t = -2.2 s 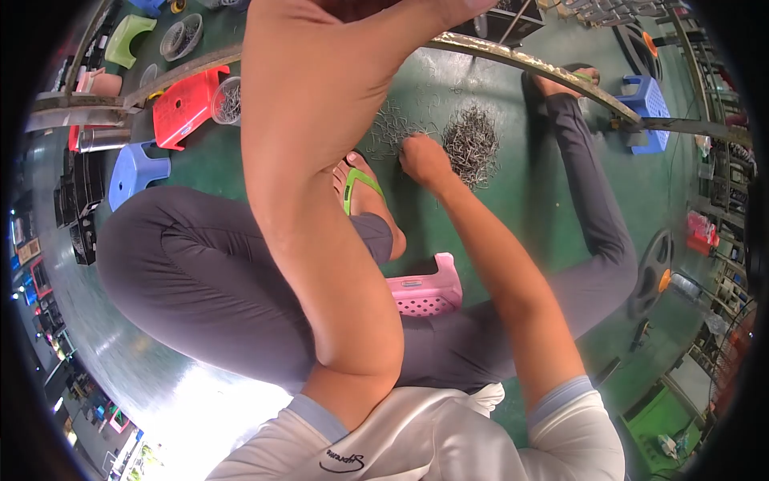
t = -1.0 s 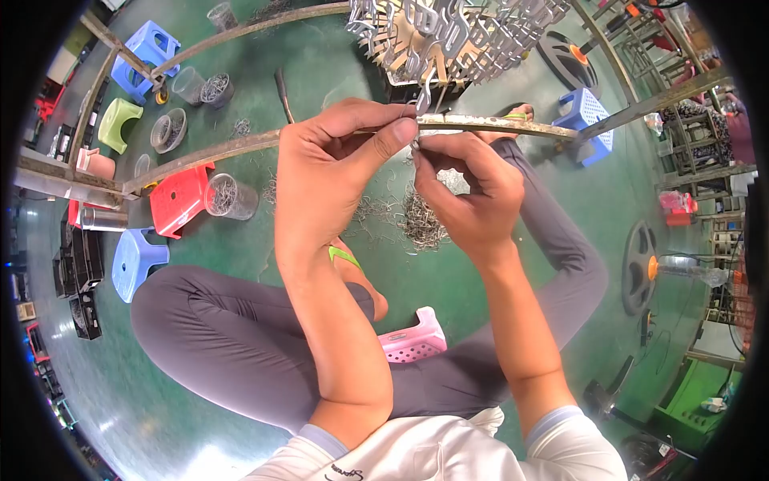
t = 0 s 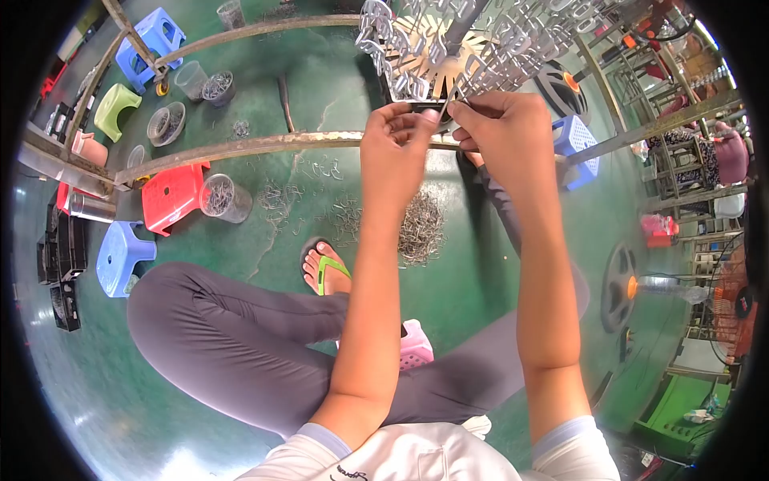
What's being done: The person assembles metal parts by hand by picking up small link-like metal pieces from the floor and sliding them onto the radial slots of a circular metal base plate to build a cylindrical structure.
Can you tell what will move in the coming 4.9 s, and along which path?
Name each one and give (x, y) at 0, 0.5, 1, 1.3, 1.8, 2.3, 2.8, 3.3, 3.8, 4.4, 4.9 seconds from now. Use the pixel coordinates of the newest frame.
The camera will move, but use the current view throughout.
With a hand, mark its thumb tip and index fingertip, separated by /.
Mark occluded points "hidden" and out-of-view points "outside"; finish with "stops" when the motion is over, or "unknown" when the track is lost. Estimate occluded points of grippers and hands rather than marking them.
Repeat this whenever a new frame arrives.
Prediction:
round spoked metal rack hung with silver links: (447, 51) (454, 62) (469, 64) (477, 54) (522, 51) stops
silver metal buckle link: hidden hidden hidden hidden (485, 147) (482, 151) (485, 155) (488, 160) (506, 150) (516, 160) (501, 170)
left hand: (429, 115)/(419, 112) (430, 95)/(445, 111) (439, 115)/(450, 116) (445, 114)/(453, 119) (479, 169)/(477, 167) (463, 157)/(460, 159) (498, 168)/(497, 151) (490, 152)/(488, 139) (500, 154)/(495, 144) (509, 151)/(500, 145) (501, 151)/(495, 147)
right hand: (461, 105)/(463, 111) (482, 113)/(487, 115) (484, 113)/(489, 118) (494, 121)/(501, 122) (492, 169)/(494, 177) (483, 167)/(490, 177) (477, 169)/(488, 177) (486, 173)/(484, 161) (502, 172)/(507, 151) (513, 178)/(522, 165) (519, 154)/(526, 138)

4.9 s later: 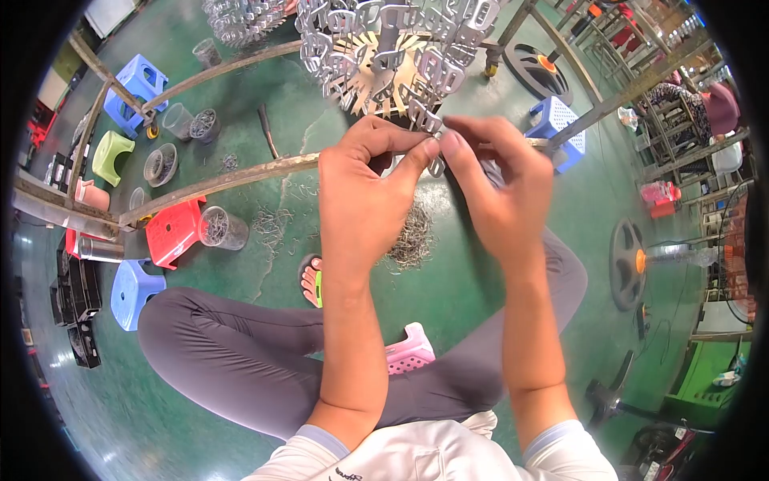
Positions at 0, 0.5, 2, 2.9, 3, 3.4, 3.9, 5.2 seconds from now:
silver metal buckle link: (435, 164) (423, 157) hidden (383, 136) (378, 134) (366, 132) (375, 139) (407, 136)
left hand: (431, 146)/(426, 143) (420, 141)/(417, 135) (389, 126)/(381, 119) (380, 156)/(371, 142) (374, 157)/(366, 144) (364, 155)/(355, 145) (370, 160)/(364, 150) (394, 163)/(393, 152)
right hand: (445, 144)/(454, 127) (457, 125)/(456, 121) (379, 149)/(389, 140) (335, 263)/(338, 262) (341, 263)/(343, 260) (348, 262)/(349, 258) (354, 244)/(358, 237) (406, 155)/(413, 140)

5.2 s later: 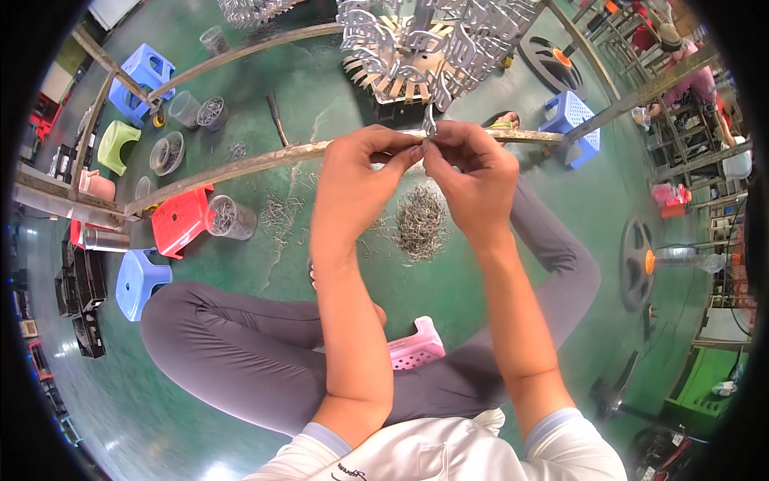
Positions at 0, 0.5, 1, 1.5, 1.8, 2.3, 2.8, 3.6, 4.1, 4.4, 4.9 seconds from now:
round spoked metal rack hung with silver links: (421, 48) (417, 42) (397, 46) (416, 41) (423, 51) (426, 60) (422, 50) (427, 46) (428, 32) (424, 62) (424, 62)
silver metal buckle link: (429, 126) (447, 103) hidden hidden hidden hidden hidden hidden hidden hidden hidden
left hand: (414, 154)/(414, 143) (434, 137)/(433, 130) (418, 124)/(418, 120) (387, 88)/(405, 95) (401, 95)/(416, 99) (401, 106)/(420, 101) (419, 102)/(428, 104) (416, 109)/(428, 109) (410, 110)/(422, 108) (447, 156)/(454, 155) (438, 169)/(433, 166)
right hand: (427, 146)/(435, 131) (445, 108)/(455, 116) (426, 93)/(432, 100) (433, 88)/(444, 95) (439, 94)/(453, 101) (441, 102)/(453, 111) (469, 109)/(469, 108) (458, 116)/(464, 123) (466, 124)/(474, 138) (467, 156)/(474, 159) (468, 160)/(473, 159)

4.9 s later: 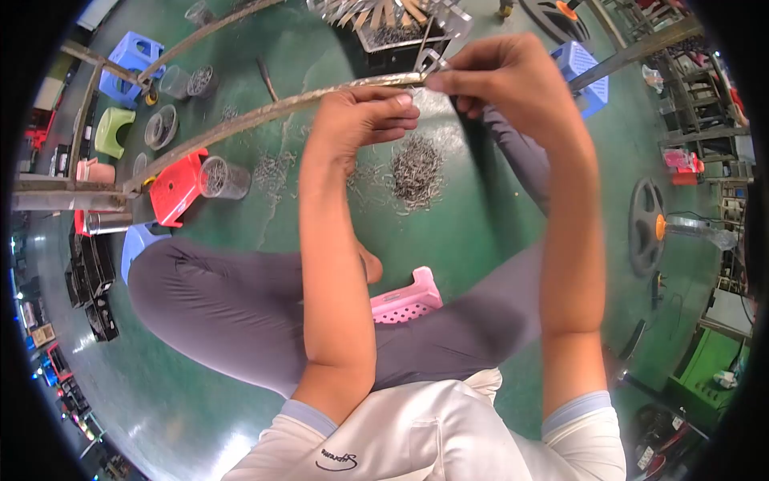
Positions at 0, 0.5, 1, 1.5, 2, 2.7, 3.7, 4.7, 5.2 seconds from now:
silver metal buckle link: (434, 65) (445, 68) (447, 61) (449, 55) (456, 57) (440, 43) (449, 40) (438, 37) (435, 44)
left hand: (412, 99)/(410, 98) (380, 216)/(378, 216) (368, 193)/(366, 188) (378, 184)/(365, 180) (366, 189)/(359, 180) (368, 193)/(367, 192) (351, 171)/(353, 167) (382, 178)/(376, 178) (399, 58)/(392, 55)
right hand: (438, 82)/(447, 83) (442, 76)/(460, 85) (440, 68)/(457, 76) (441, 63)/(456, 71) (445, 59)/(455, 64) (440, 55)/(449, 60) (453, 54)/(460, 55) (440, 50)/(449, 55) (433, 57)/(443, 59)

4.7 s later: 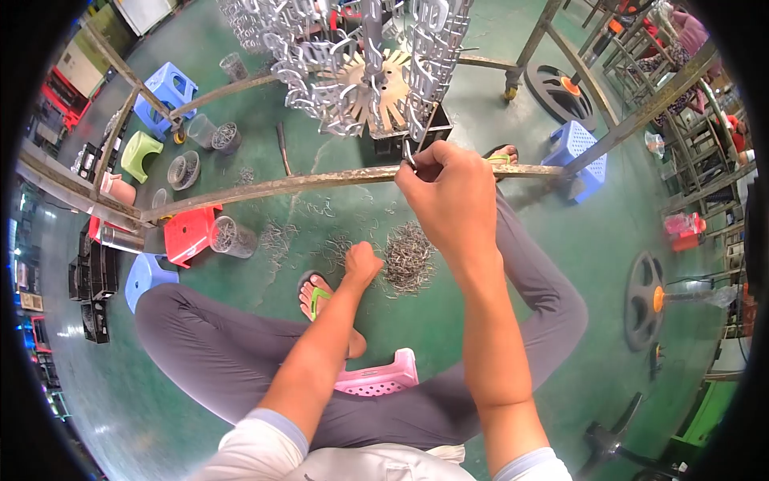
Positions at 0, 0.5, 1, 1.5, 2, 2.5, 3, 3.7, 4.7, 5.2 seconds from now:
silver metal buckle link: (408, 154) (403, 163) (404, 180) (417, 172) (428, 162) hidden hidden hidden hidden hidden
silver metal buckle link: hidden hidden hidden hidden hidden hidden hidden (400, 151) (388, 139) (382, 139)
left hand: (374, 262)/(369, 262) (368, 179)/(367, 171) (392, 180)/(391, 166) (403, 182)/(400, 169) (398, 182)/(396, 170) (395, 181)/(394, 170) (390, 182)/(386, 170) (387, 176)/(382, 167) (335, 203)/(329, 200) (378, 153)/(371, 147)
right hand: (408, 168)/(418, 170) (399, 177)/(411, 176) (405, 193)/(410, 182) (419, 193)/(423, 180) (430, 183)/(432, 169) (408, 214)/(413, 197) (412, 156)/(424, 148) (395, 209)/(403, 188) (385, 159)/(396, 152) (361, 241)/(363, 237)

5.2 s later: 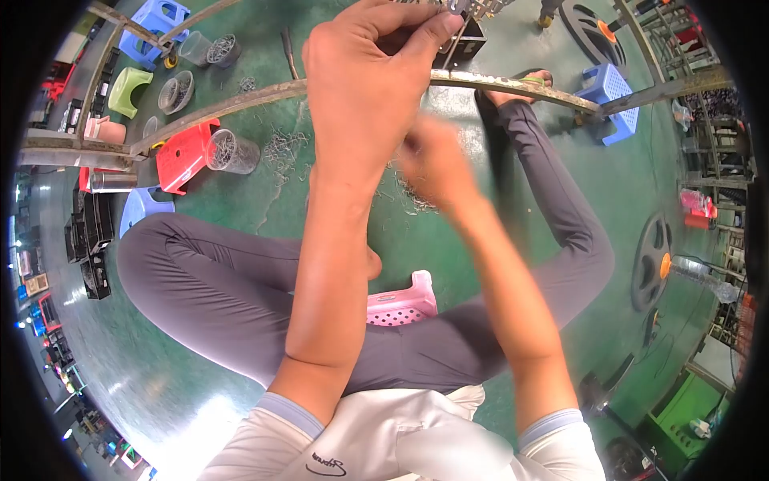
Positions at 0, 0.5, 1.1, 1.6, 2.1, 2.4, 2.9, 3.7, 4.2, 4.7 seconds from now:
silver metal buckle link: (458, 7) (452, 2) (447, 4) (450, 40) (467, 15) hidden hidden hidden hidden hidden
left hand: (452, 22)/(439, 16) (446, 23)/(431, 22) (447, 31)/(441, 24) (432, 70)/(429, 57) (454, 47)/(449, 39) (453, 38)/(449, 31) (398, 10)/(420, 10) outside/(430, 5) (424, 6)/(432, 12) (432, 10)/(441, 16)
right hand: (395, 142)/(397, 139) (380, 228)/(385, 229) (466, 81)/(481, 68) (450, 61)/(456, 45) (470, 23)/(478, 25) (467, 8)/(479, 12) outside (460, 6)/(480, 5) (456, 12)/(477, 13) (467, 18)/(487, 18)

